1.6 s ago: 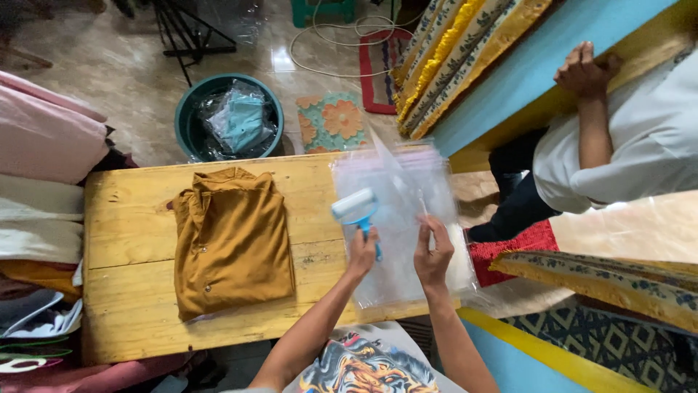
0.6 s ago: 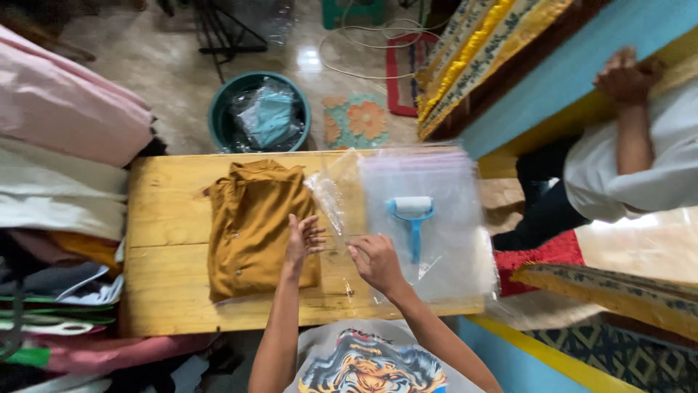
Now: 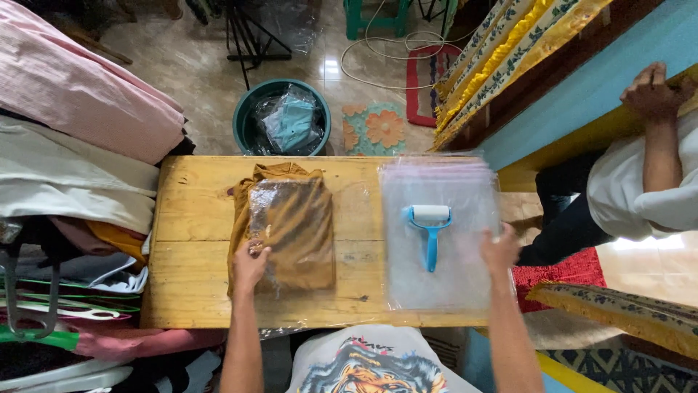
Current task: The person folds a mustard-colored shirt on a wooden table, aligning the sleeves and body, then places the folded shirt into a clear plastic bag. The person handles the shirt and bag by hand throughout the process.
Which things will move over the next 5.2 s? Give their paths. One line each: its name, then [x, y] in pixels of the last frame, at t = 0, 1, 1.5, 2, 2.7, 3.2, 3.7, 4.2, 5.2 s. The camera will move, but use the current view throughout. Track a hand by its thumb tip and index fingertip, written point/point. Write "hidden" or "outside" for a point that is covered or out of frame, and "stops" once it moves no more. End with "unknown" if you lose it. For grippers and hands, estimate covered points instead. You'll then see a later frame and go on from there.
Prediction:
mustard button-up shirt: [284, 231] [284, 231] [284, 231] [284, 231] [284, 231] [284, 231] [284, 231] [284, 231] [268, 229]
left hand: [270, 251]/[260, 241] [393, 254]/[374, 242] [394, 252]/[381, 239] [399, 248]/[384, 236] [396, 244]/[386, 237] [393, 247]/[384, 239] [399, 252]/[387, 239] [288, 249]/[272, 232] [251, 258]/[236, 252]
right hand: [486, 230]/[503, 223] [504, 224]/[504, 230] [481, 221]/[492, 222] [488, 218]/[495, 231] [496, 226]/[500, 229] [493, 229]/[498, 231] [489, 234]/[496, 238] [523, 238]/[535, 238] [309, 275]/[307, 245]

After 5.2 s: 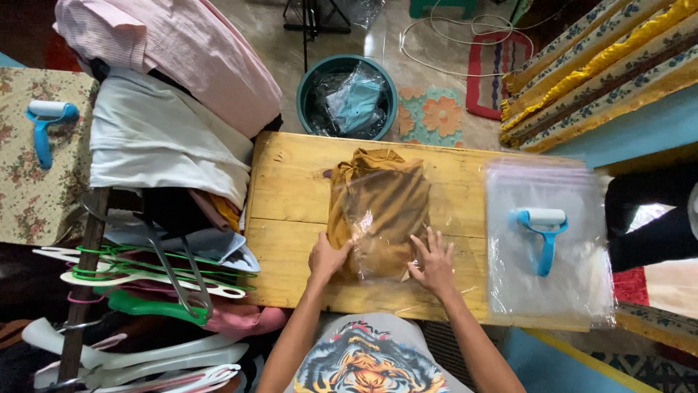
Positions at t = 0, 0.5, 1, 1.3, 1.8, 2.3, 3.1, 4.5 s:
mustard button-up shirt: [377, 216] [371, 218] [346, 241] stops
clear plastic bag: [395, 238] [396, 234] [392, 225] [388, 219] [366, 202] [363, 201] [417, 234] [408, 202]
left hand: [351, 242]/[330, 234] [337, 241]/[322, 240] [318, 242]/[314, 246] [346, 230]/[344, 228] [352, 229]/[345, 243] [325, 185]/[329, 178] [431, 284]/[436, 286] [356, 222]/[343, 197]
right hand: [409, 264]/[410, 235] [391, 258]/[384, 241] [420, 237]/[410, 239] [434, 229]/[415, 222] [358, 260]/[362, 224] [367, 243]/[365, 223] [437, 288]/[430, 269] [465, 210]/[465, 208]

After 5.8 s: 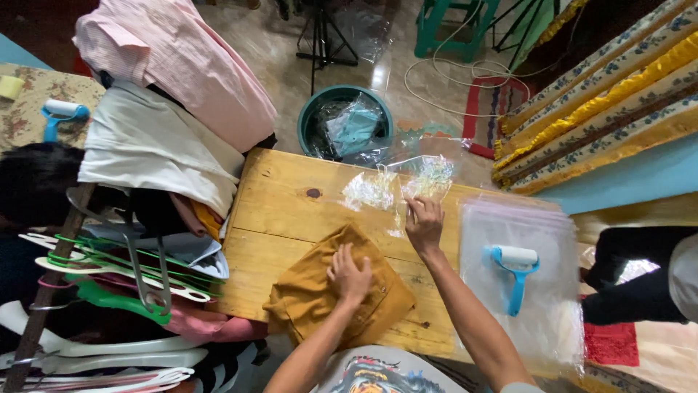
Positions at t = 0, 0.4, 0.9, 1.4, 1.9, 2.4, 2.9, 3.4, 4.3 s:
clear plastic bag: [401, 188] [382, 200] [381, 207] [369, 207] [367, 204] [370, 209] stops
left hand: [368, 260]/[352, 243] [370, 249]/[352, 229] [371, 256]/[371, 248] [364, 248]/[362, 243] [344, 233]/[339, 227] [334, 235]/[323, 224] [390, 301]/[378, 269] [375, 283]/[376, 266] [375, 263]/[381, 240]
right hand: [409, 206]/[406, 199] [405, 220]/[402, 213] [392, 236]/[387, 223] [383, 251]/[376, 239] [395, 253]/[380, 241] [393, 254]/[402, 239] [400, 262]/[414, 244] [398, 255]/[399, 243] [391, 253]/[404, 243]

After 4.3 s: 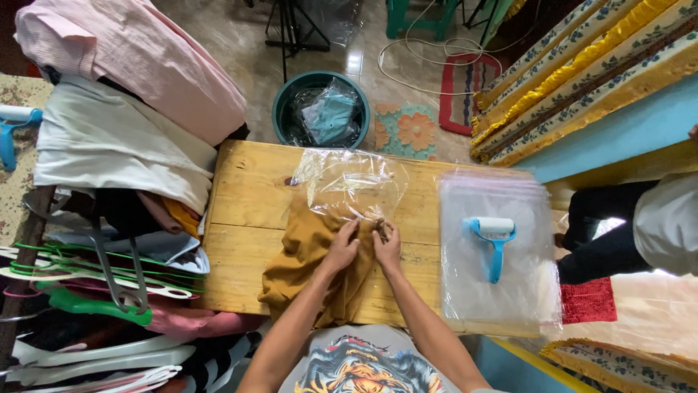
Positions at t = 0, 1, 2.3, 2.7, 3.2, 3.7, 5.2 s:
mustard button-up shirt: [322, 265] [329, 267] [345, 270] [341, 266] [343, 270] [346, 258] [355, 254]
clear plastic bag: [349, 190] [341, 188] [351, 199] [354, 200] [346, 209] [355, 195] [355, 200]
left hand: [356, 241]/[360, 218] [299, 219]/[290, 224] [311, 237]/[305, 248] [297, 235]/[296, 232] [292, 265]/[294, 258] [300, 237]/[304, 232] [340, 260]/[327, 259]
right hand: [372, 230]/[385, 220] [382, 216]/[390, 219] [398, 236]/[396, 251] [399, 237]/[399, 229] [377, 263]/[385, 254] [386, 232]/[398, 229] [384, 249]/[387, 254]

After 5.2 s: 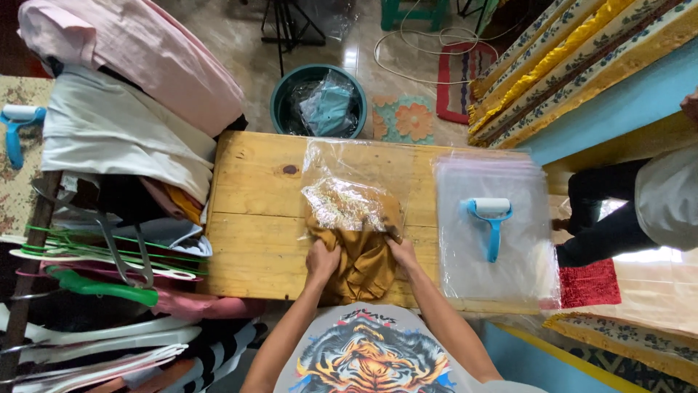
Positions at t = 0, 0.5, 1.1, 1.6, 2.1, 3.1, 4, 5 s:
mustard button-up shirt: [356, 240] [359, 234] [365, 228] [370, 218] [372, 208] [363, 230] [344, 217] [349, 231]
clear plastic bag: [353, 188] [363, 182] [368, 187] [376, 184] [386, 189] [374, 193] [353, 169] [352, 187]
left hand: [340, 246]/[328, 246] [332, 211]/[319, 209] [374, 242]/[353, 230] [368, 217]/[354, 205] [371, 211]/[363, 198] [361, 224]/[347, 218] [313, 202]/[299, 198] [311, 238]/[305, 235]
right hand: [384, 234]/[387, 240] [389, 218]/[387, 219] [374, 227]/[379, 225] [398, 220]/[385, 218] [382, 244]/[383, 247] [386, 279]/[388, 243] [385, 218]/[396, 205] [394, 239]/[398, 240]

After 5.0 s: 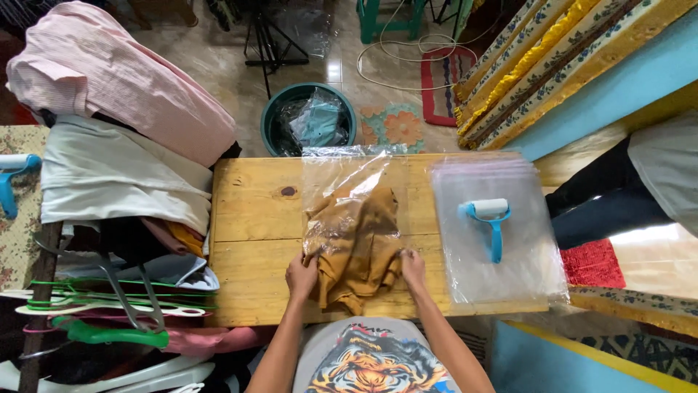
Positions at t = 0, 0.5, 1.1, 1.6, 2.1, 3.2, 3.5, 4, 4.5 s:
mustard button-up shirt: [354, 246] [356, 217] [360, 230] [361, 210] [361, 209] [365, 227] stops
clear plastic bag: [353, 202] [351, 188] [359, 206] [361, 185] [362, 193] [364, 204] stops
left hand: [318, 257]/[311, 255] [324, 215]/[317, 214] [328, 253]/[321, 256] [318, 195]/[308, 205] [337, 243]/[329, 250] [356, 270]/[337, 272] [364, 268]/[343, 269] [337, 256]/[328, 256] [342, 272]/[309, 254]
right hand: [400, 249]/[404, 249] [406, 221]/[405, 227] [401, 254]/[412, 247] [418, 195]/[416, 199] [408, 239]/[410, 235] [399, 258]/[404, 260] [381, 272]/[385, 281] [402, 271]/[426, 263] [402, 263]/[408, 249]

